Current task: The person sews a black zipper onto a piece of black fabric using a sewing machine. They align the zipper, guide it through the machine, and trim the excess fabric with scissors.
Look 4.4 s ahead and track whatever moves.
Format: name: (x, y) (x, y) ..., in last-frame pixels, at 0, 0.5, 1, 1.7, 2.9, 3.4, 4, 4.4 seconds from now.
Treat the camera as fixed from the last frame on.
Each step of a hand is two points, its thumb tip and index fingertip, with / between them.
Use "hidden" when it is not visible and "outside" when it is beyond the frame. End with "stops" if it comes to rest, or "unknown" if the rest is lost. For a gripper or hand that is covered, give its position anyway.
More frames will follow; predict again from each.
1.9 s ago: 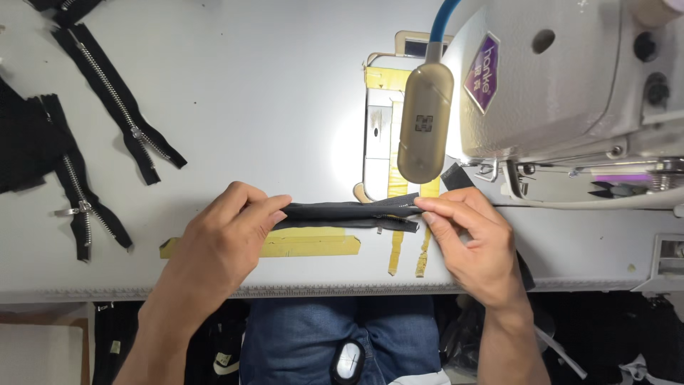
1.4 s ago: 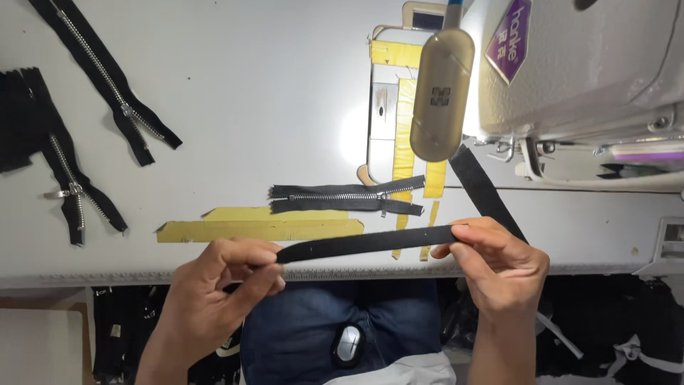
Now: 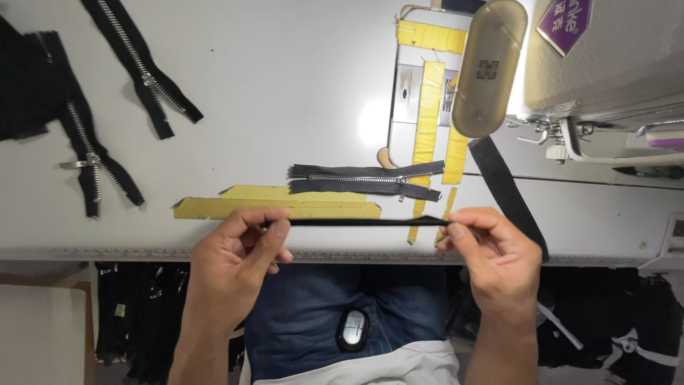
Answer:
black zipper with metal teeth: (367, 181) (367, 181) (367, 181) (321, 168) (326, 135) (329, 129) (336, 122) (335, 124)
black fabric strip: (367, 222) (367, 169) (362, 175) (308, 181) (301, 155) (308, 155) (316, 144) (313, 146)
left hand: (284, 228)/(289, 218) (290, 171)/(292, 162) (287, 185)/(289, 172) (451, 170)/(428, 167) (436, 141)/(422, 157) (441, 142)/(428, 154) (420, 129)/(416, 160) (437, 145)/(423, 161)
right hand: (452, 227)/(451, 218) (441, 174)/(445, 147) (437, 172)/(438, 150) (454, 172)/(455, 165) (462, 159)/(465, 145) (475, 159)/(494, 147) (478, 163)/(490, 155) (476, 163)/(492, 153)

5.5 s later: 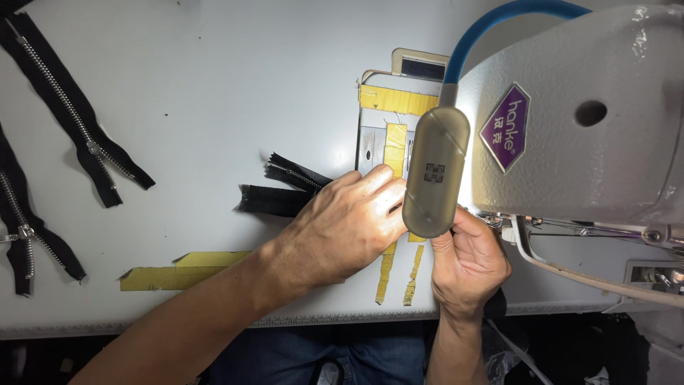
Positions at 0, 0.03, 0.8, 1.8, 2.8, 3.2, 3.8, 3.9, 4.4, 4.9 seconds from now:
black zipper with metal teeth: (302, 178) (302, 178) (298, 182) (300, 181) (302, 180) (300, 183) (300, 180) (298, 180) (279, 193) (286, 180)
black fabric strip: (278, 202) (278, 202) (274, 207) (276, 208) (279, 205) (276, 209) (276, 203) (275, 203) (264, 221) (271, 209)
left hand: (388, 210)/(387, 227) (389, 210)/(387, 226) (389, 211)/(385, 224) (394, 208)/(387, 225) (412, 213)/(393, 223) (432, 230)/(393, 228) (409, 216)/(384, 223) (409, 213)/(386, 218) (396, 191)/(397, 191) (397, 169)/(395, 175)
right hand: (432, 221)/(448, 205) (431, 221)/(448, 204) (429, 222)/(440, 211) (430, 220)/(472, 196) (436, 222)/(444, 210) (442, 219)/(444, 213) (442, 218)/(448, 213) (443, 219)/(447, 213) (440, 199)/(436, 241) (446, 192)/(436, 204)

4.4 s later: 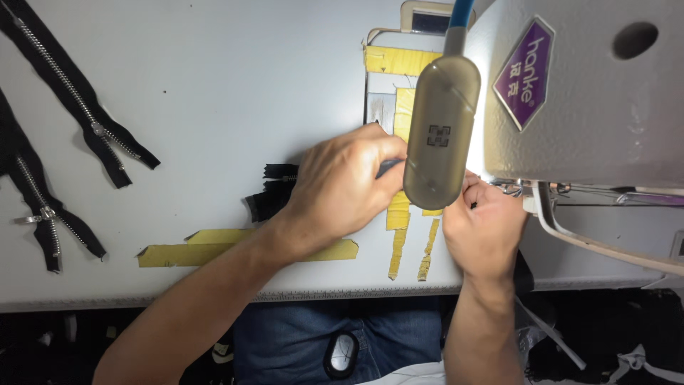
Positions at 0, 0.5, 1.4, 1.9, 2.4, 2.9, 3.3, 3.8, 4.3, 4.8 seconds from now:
black zipper with metal teeth: (284, 173) (293, 160) (289, 159) (291, 155) (287, 144) (284, 143) (319, 145) (326, 189) (393, 231) (399, 248)
black fabric strip: (269, 202) (278, 190) hidden hidden hidden (269, 171) (291, 156) (301, 193) (404, 196) (390, 222)
flat black fabric strip: (524, 272) (524, 272) (524, 272) (524, 272) (524, 272) (524, 272) (528, 217) (569, 214) stops
left hand: (403, 166)/(404, 165) (404, 142)/(403, 148) (378, 143)/(396, 146) (386, 130)/(402, 127) (378, 122)/(382, 112) (382, 136)/(399, 139) (394, 245)/(378, 249) (262, 268)/(259, 252) (390, 175)/(379, 171) (408, 309)/(414, 294)
right hand: (453, 172)/(450, 218) (462, 165)/(452, 178) (500, 164)/(506, 163) (485, 157)/(514, 137) (490, 151)/(515, 155) (500, 176)/(481, 173) (515, 206)/(524, 179) (373, 241)/(390, 218) (410, 258)/(417, 242) (424, 290)/(424, 283)

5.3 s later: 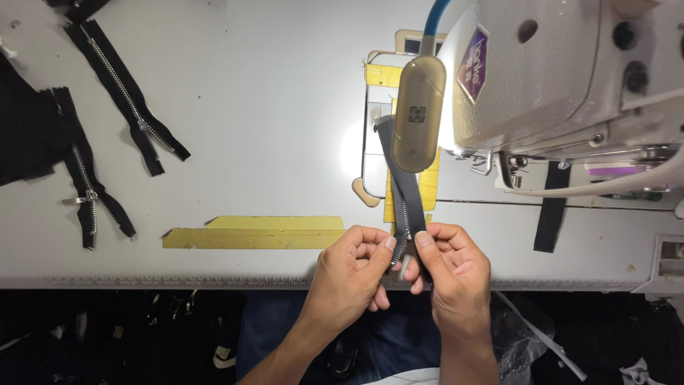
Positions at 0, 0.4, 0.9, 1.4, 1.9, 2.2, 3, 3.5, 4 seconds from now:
black zipper with metal teeth: (402, 209) (395, 216) (397, 208) (394, 203) (382, 251) (385, 263) (362, 258) (370, 281) (381, 258)
black fabric strip: (406, 187) (401, 195) (405, 183) (412, 184) (388, 212) (387, 229) (407, 202) (427, 216) (437, 230)
left hand: (393, 240)/(392, 249) (411, 265)/(398, 237) (394, 246)/(395, 243) (384, 244)/(389, 239) (382, 236)/(393, 251) (367, 287)/(322, 249) (352, 262)/(370, 263) (390, 291)/(377, 308) (409, 305)/(386, 269)
right hand: (421, 236)/(420, 233) (415, 237)/(416, 233) (417, 232)/(414, 226) (432, 230)/(426, 227) (417, 265)/(412, 241) (434, 280)/(420, 247) (437, 226)/(457, 199) (437, 246)/(483, 212) (442, 255)/(469, 225)

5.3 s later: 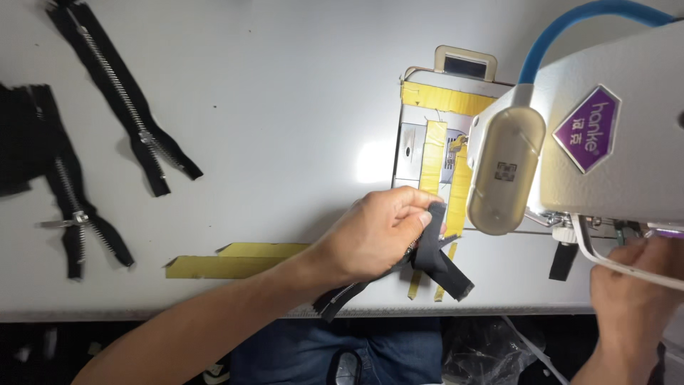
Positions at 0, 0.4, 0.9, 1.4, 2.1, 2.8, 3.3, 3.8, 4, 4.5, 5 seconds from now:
black zipper with metal teeth: (358, 283) (375, 279) (431, 288) (443, 304) (451, 302) (451, 310) (428, 284) (419, 282) (428, 282) (422, 279) (418, 279)
black fabric strip: (433, 246) (443, 250) (468, 304) (485, 324) (477, 266) (475, 265) (487, 271) (480, 294) (488, 301) (465, 307) (462, 301)
thread snips with green handle: hidden (477, 298) (518, 284) (528, 286) (502, 304) (495, 306) (493, 318) (514, 321) (509, 314) (506, 308) (517, 295)
left hand: (425, 215)/(443, 206) (444, 221)/(446, 227) (459, 254)/(457, 263) (466, 276)/(476, 276) (471, 275)/(466, 286) (473, 284)/(469, 291) (473, 295)/(464, 291) (470, 295)/(458, 299) (477, 299)/(478, 300) (470, 287)/(463, 288) (461, 286)/(451, 287)
right hand: (643, 245)/(643, 248) (437, 275)/(470, 247) (487, 256)/(476, 250) (499, 271)/(488, 280) (486, 287)/(517, 279) (484, 290)/(504, 282) (470, 301)/(504, 287) (505, 304)/(516, 295) (480, 311)/(476, 272) (476, 290)/(478, 288) (489, 277)/(490, 280)

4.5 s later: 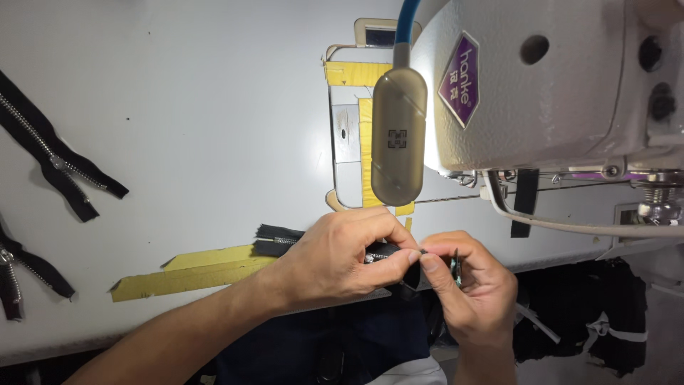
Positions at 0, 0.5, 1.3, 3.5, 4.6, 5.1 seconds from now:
black zipper with metal teeth: (369, 256) (365, 256) (364, 249) (283, 267) (389, 224) (389, 230)
black fabric strip: (413, 276) (415, 270) (414, 248) hidden (610, 201) (610, 201)
thread snips with green handle: (456, 269) (469, 255) (436, 275) hidden (640, 201) (640, 201)
left hand: (410, 256)/(405, 257) (405, 256)/(399, 258) (406, 246)/(403, 255) (268, 212)/(293, 185) (376, 183)/(360, 176) (380, 231)/(381, 205)
right hand: (426, 257)/(427, 255) (440, 242)/(442, 244) (422, 258)/(440, 240) unknown

